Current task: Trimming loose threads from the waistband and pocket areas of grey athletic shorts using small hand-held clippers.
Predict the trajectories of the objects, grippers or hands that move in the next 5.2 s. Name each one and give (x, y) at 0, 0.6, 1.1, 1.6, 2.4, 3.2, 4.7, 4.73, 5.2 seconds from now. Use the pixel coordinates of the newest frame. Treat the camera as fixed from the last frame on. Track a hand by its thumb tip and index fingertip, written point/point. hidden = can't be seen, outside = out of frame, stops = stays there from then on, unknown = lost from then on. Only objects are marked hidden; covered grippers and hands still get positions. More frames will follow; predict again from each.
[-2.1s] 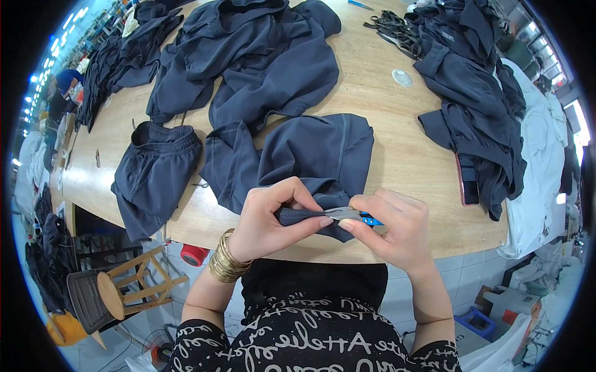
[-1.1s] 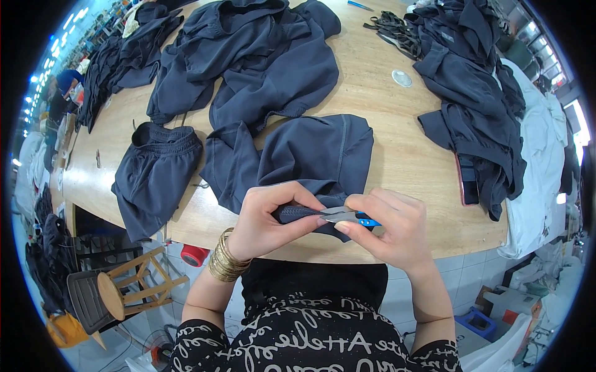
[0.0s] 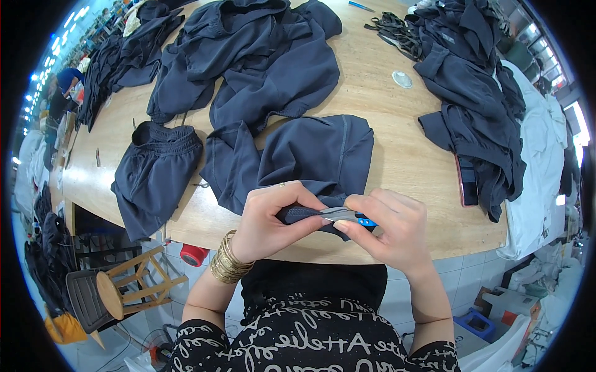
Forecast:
blue-handled thread clippers: (352, 217) (354, 215) (355, 216) (355, 218) (352, 219) (355, 217) (380, 220) (380, 220) (365, 208)
right hand: (339, 223)/(353, 210) (342, 221)/(355, 208) (342, 221)/(356, 209) (342, 225)/(356, 208) (340, 227)/(354, 209) (343, 222)/(357, 209) (348, 219)/(357, 210) stops

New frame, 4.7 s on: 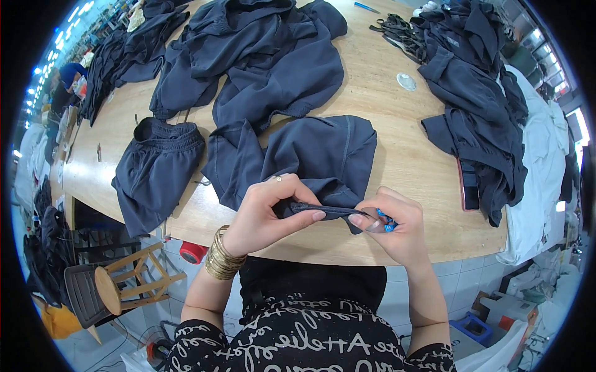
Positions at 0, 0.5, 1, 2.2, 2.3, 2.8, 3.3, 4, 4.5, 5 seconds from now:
blue-handled thread clippers: (382, 222) (368, 210) (364, 217) (355, 217) (354, 217) (357, 216) (351, 216) stops
right hand: (351, 220)/(359, 212) (352, 218)/(364, 204) (351, 224)/(364, 208) (343, 222)/(356, 205) stops

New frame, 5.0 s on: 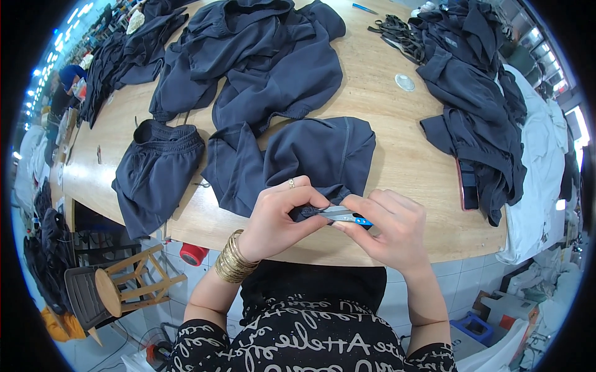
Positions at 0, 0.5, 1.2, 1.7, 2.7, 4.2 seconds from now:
grey athletic shorts: (295, 167) (295, 168) (294, 168) (286, 171) (288, 172) (292, 184)
blue-handled thread clippers: (349, 217) (348, 217) (367, 207) (358, 224) (347, 225) (387, 208)
left hand: (325, 219)/(322, 207) (325, 219)/(324, 209) (328, 225)/(315, 200) (309, 233)/(313, 233) (311, 218)/(300, 225) (267, 229)/(268, 217)
right hand: (342, 223)/(354, 206) (338, 222)/(351, 207) (341, 209)/(348, 200) (332, 222)/(336, 213) (331, 233)/(345, 210) (366, 203)/(368, 192)

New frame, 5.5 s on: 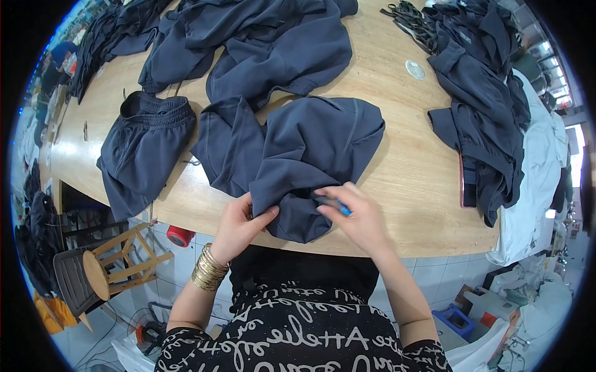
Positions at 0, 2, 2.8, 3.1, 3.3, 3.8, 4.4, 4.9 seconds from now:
grey athletic shorts: (291, 162) (298, 160) (295, 163) (299, 172) (302, 169) (313, 170) (323, 166) (325, 166)
blue-handled thread clippers: (339, 206) (363, 218) (432, 196) (384, 216) (386, 202) (426, 173) (377, 184) (381, 183)
short dark thread piece: hidden hidden (414, 189) (413, 162) stops
left hand: (276, 210)/(275, 199) (308, 199)/(319, 197) (324, 216)/(322, 213) (307, 198)/(309, 192) (233, 164)/(222, 151) (252, 167)/(260, 179) (325, 213)/(327, 190) (339, 224)/(349, 225)
right hand: (328, 202)/(331, 196) (347, 220)/(353, 214) (404, 202)/(407, 192) (360, 221)/(362, 199) (358, 204)/(363, 186) (403, 169)/(407, 164) (357, 193)/(358, 188) (366, 178)/(364, 182)

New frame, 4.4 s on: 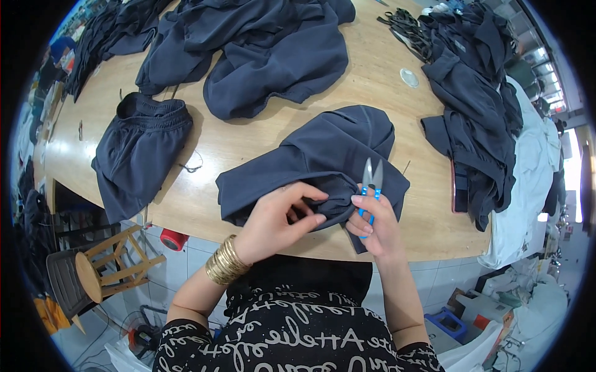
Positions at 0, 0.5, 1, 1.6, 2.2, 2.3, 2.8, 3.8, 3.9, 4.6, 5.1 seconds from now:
grey athletic shorts: (319, 172) (321, 172) (323, 171) (309, 167) stops
blue-handled thread clippers: (371, 190) (374, 189) (370, 194) (337, 203) (337, 205) (329, 216) stops
left hand: (320, 218)/(322, 196) (334, 229)/(343, 230) (322, 210)/(339, 209) (289, 208)/(284, 190) (287, 213)/(276, 189) (287, 212)/(276, 188) (290, 210)/(277, 190) (292, 212)/(282, 190) (293, 212)/(282, 190) (295, 212)/(286, 192) (296, 213)/(287, 192)
right hand: (351, 198)/(352, 194) (360, 184)/(358, 188) (354, 189)/(355, 190) (311, 205)/(320, 196) (310, 207)/(319, 196) (310, 217)/(322, 199) (310, 222)/(326, 207) stops

